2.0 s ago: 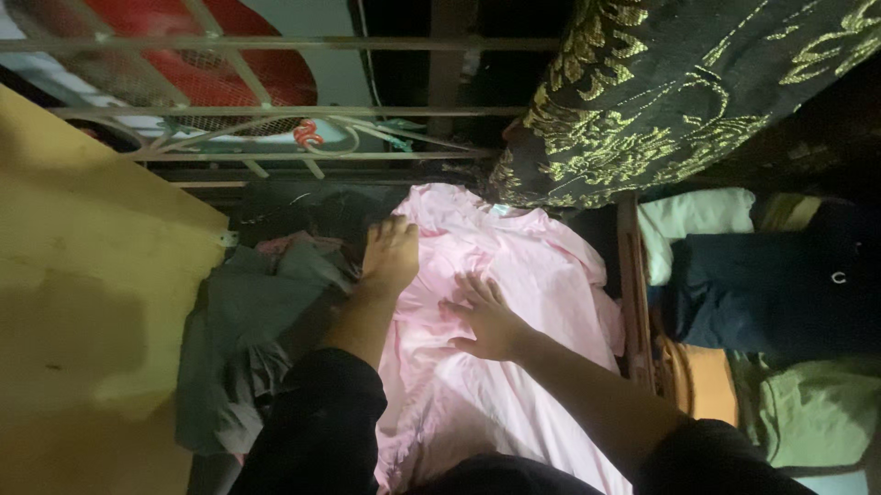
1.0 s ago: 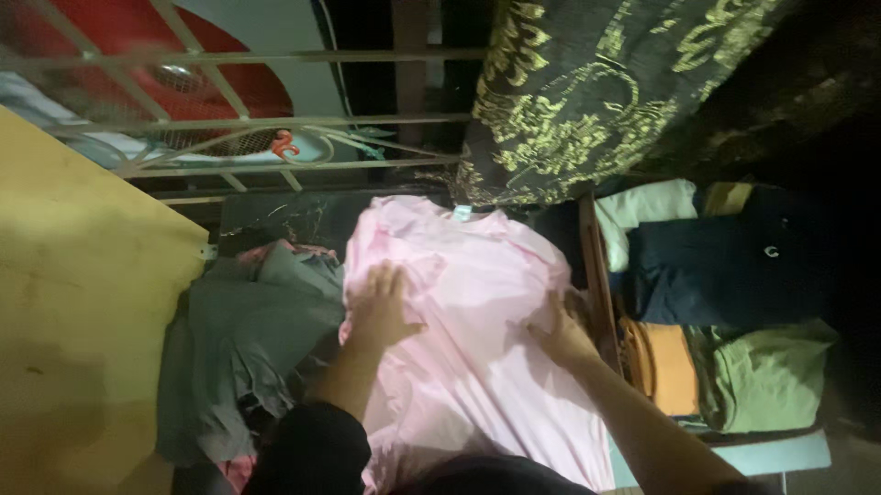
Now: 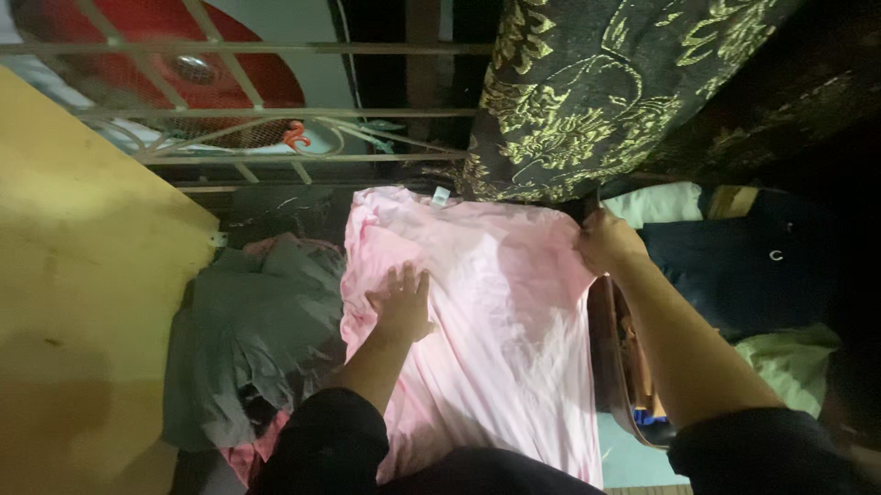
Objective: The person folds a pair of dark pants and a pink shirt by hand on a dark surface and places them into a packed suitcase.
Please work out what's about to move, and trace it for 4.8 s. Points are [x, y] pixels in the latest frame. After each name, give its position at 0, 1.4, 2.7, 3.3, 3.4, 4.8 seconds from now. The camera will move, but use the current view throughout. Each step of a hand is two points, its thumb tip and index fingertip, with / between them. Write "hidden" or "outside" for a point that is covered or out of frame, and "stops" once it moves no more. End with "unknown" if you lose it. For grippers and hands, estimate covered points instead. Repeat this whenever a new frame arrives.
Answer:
pink shirt: [471, 327] [460, 319] [464, 325] [467, 348] [466, 347] [467, 380]
left hand: [436, 328]/[425, 271] [442, 294]/[418, 254] [440, 304]/[422, 275] [373, 389]/[351, 378] [373, 417]/[342, 397] [350, 489]/[360, 473]
right hand: [572, 249]/[584, 245] [496, 278]/[496, 247] [484, 282]/[502, 243] [541, 382]/[564, 341] [541, 399]/[566, 358] [578, 490]/[576, 472]

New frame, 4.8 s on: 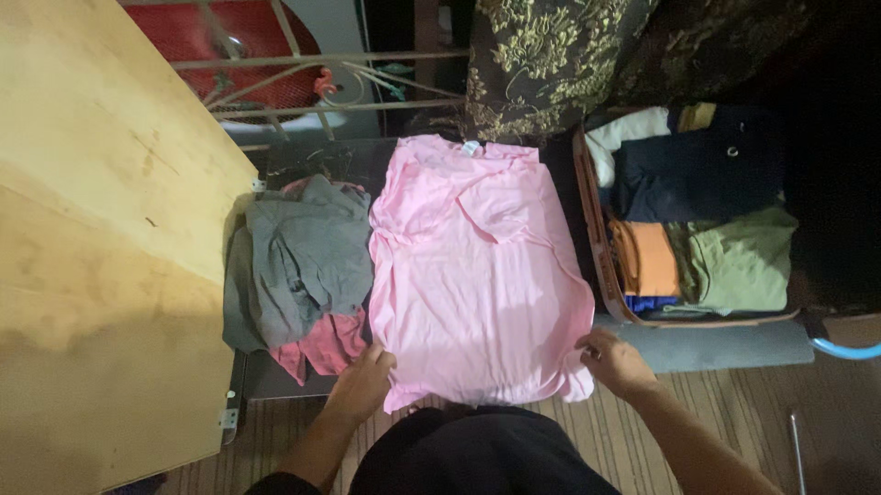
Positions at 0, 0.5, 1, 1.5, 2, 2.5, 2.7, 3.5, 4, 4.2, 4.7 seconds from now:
pink shirt: [476, 278] [470, 262] [473, 264] [471, 255] [473, 252] [468, 248] [465, 250] [473, 252] stops
left hand: [383, 376]/[391, 364] [356, 327]/[351, 328] [387, 394]/[391, 363] [370, 336]/[372, 328] [392, 357]/[377, 321] [354, 303]/[364, 292] [347, 298]/[353, 292] [393, 309]/[365, 291] [394, 342]/[369, 325] [371, 330]/[369, 329] [344, 300]/[352, 306]
right hand: [583, 358]/[580, 346] [588, 323]/[581, 335] [560, 343]/[573, 297] [552, 283]/[555, 277] [538, 296]/[547, 269] [535, 321]/[546, 275] [536, 323]/[551, 275] [552, 280]/[554, 280] [537, 292]/[542, 291] [548, 280]/[555, 276] [564, 278]/[570, 275]

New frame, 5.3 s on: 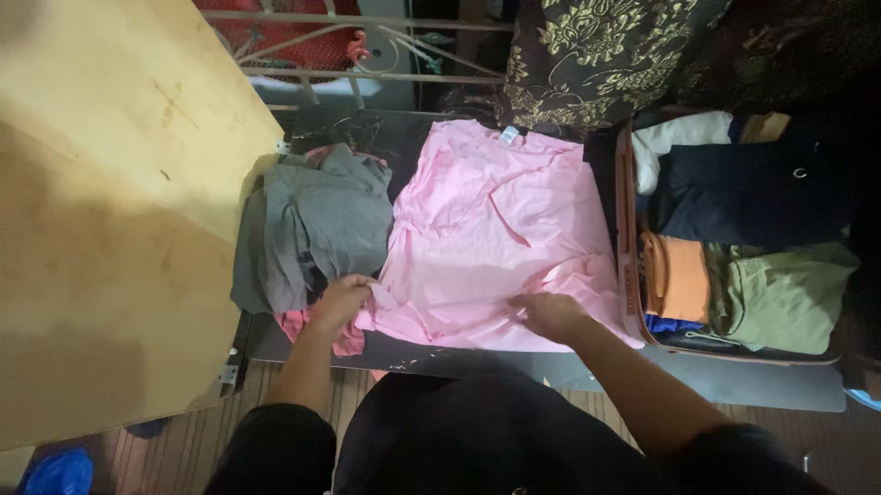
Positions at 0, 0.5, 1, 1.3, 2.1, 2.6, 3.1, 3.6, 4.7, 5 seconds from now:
pink shirt: [500, 242] [500, 237] [502, 240] [501, 243] [498, 238] [505, 237] [501, 237] [503, 236] [513, 243] [517, 235]
left hand: [368, 291]/[377, 288] [377, 261]/[373, 272] [396, 312]/[385, 311] [370, 275]/[363, 267] [384, 276]/[373, 286] [404, 295]/[389, 274] [381, 280]/[384, 277] [395, 293]/[367, 279] [477, 311]/[476, 286] [491, 321]/[490, 305]
right hand: [513, 317]/[510, 303] [549, 289]/[552, 270] [494, 303]/[493, 284] [486, 345]/[487, 289] [447, 306]/[450, 300] [425, 280]/[421, 273] [438, 274]/[428, 264] [435, 269]/[434, 241] [487, 252]/[473, 256] [497, 267]/[501, 260]

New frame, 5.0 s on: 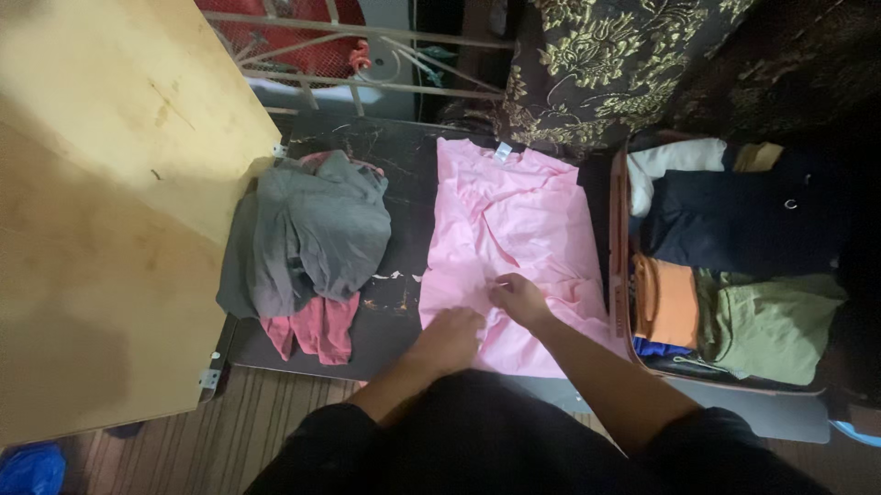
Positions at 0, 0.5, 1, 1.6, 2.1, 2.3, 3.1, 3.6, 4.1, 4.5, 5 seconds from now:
pink shirt: [512, 258] [519, 261] [509, 255] [510, 255] [515, 254] [514, 257] [489, 261] [475, 261] [468, 253] [468, 249] [450, 238]
left hand: [483, 345]/[483, 329] [475, 299]/[465, 285] [474, 250]/[468, 230] [466, 254]/[478, 245] [462, 292]/[478, 246] [458, 287]/[472, 250] [475, 296]/[478, 279] [537, 326]/[529, 314] [474, 310]/[466, 308] [488, 287]/[483, 283] [445, 293]/[446, 290]
right hand: [491, 290]/[496, 282] [487, 235]/[492, 226] [444, 189]/[449, 175] [484, 192]/[485, 182] [476, 229]/[469, 212] [482, 232]/[483, 210] [567, 304]/[584, 298] [533, 292]/[528, 295] [527, 271]/[534, 265] [527, 213]/[539, 199] [458, 219]/[477, 184]

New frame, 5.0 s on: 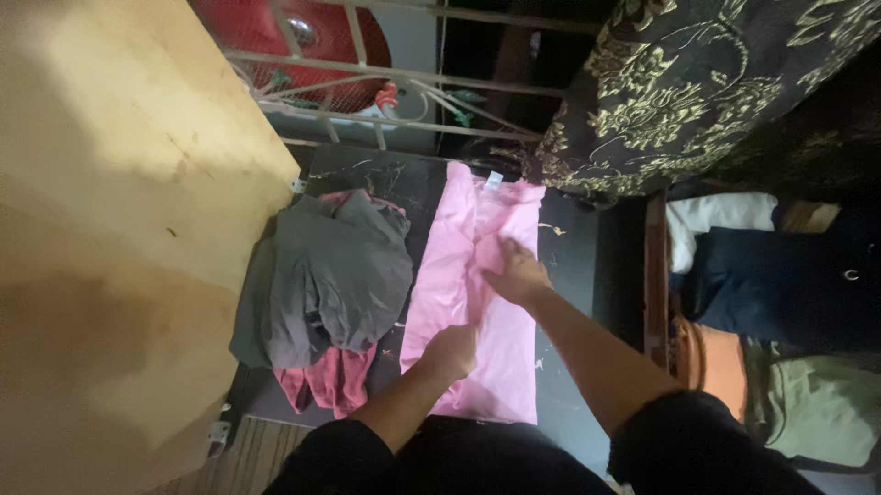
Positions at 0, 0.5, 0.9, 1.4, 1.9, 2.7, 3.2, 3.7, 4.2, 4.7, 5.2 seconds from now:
pink shirt: [475, 292] [477, 302] [476, 307] [481, 310] [476, 304] [484, 328] [489, 318] [490, 311] stops
left hand: [467, 351]/[469, 346] [468, 364]/[468, 350] [459, 385]/[466, 380] [433, 427]/[444, 411] [419, 419]/[436, 393] [438, 394]/[439, 380] [432, 355]/[431, 353] [441, 328]/[432, 327] [443, 330]/[425, 315] [481, 368]/[471, 327] [482, 368]/[471, 325]
right hand: [485, 274]/[505, 236] [514, 291]/[515, 288] [510, 389]/[508, 373] [505, 449]/[493, 416] [527, 437]/[504, 408] [540, 388]/[534, 378] [550, 357]/[550, 356] [540, 333]/[540, 330] [536, 335]/[550, 329] [488, 375]/[499, 330] [489, 381]/[497, 331]

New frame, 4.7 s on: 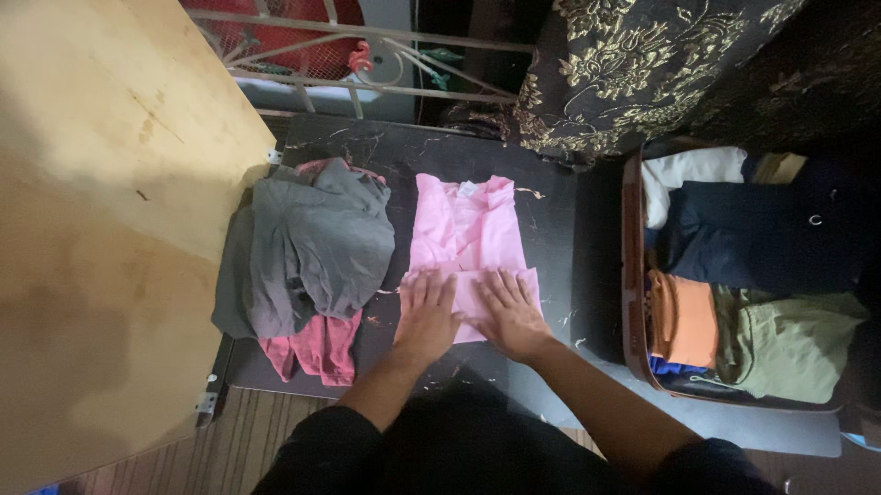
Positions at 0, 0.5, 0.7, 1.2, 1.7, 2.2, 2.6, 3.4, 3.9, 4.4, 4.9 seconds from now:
pink shirt: [467, 261] [468, 258] [472, 255] [473, 257] [487, 274] [487, 289] [486, 294] [490, 305] [478, 299] [466, 295] [477, 303]
left hand: [462, 316]/[452, 276] [463, 316]/[452, 276] [463, 315]/[454, 274] [461, 314]/[456, 272] [459, 323]/[463, 282] [410, 337]/[438, 313] [418, 339]/[429, 321] [434, 289]/[422, 277] [422, 289]/[422, 289] [411, 298]/[398, 291] [418, 290]/[410, 283]
right hand: [469, 322]/[480, 280] [470, 328]/[477, 281] [471, 322]/[480, 277] [495, 327]/[513, 283] [517, 347]/[528, 306] [545, 361]/[529, 328] [549, 372]/[528, 340] [548, 308]/[550, 306] [536, 282]/[539, 282] [515, 270]/[517, 267] [533, 287]/[526, 284]

